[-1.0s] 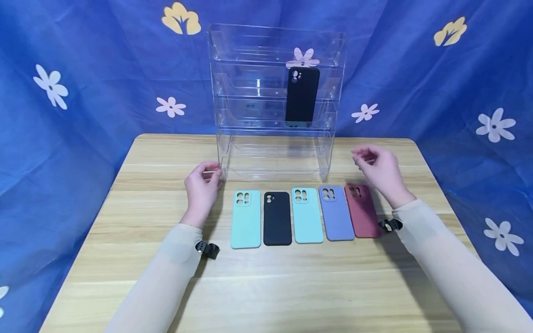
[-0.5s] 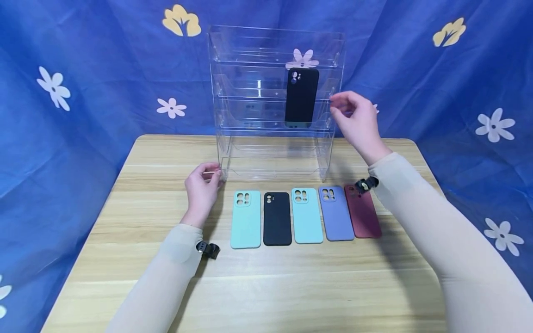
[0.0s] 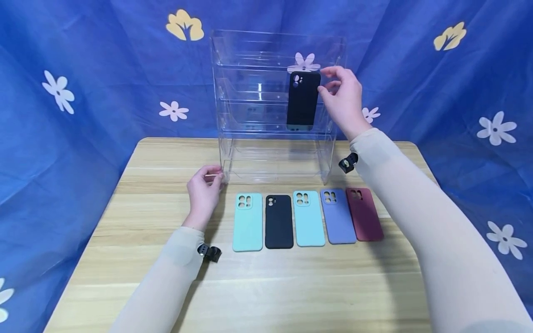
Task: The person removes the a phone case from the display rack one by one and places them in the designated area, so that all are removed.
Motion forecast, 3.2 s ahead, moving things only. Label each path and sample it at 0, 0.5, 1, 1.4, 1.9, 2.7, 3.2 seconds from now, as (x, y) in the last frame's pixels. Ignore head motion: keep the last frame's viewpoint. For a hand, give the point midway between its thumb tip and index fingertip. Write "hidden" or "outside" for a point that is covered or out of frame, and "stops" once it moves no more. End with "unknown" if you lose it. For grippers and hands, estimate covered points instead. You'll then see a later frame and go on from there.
black phone case: (303, 100) (303, 100) (309, 99) (327, 89) (372, 116) (399, 188) (391, 210)
right hand: (308, 76) (306, 74) (309, 75) (336, 65) (386, 93) (401, 164) (385, 187)

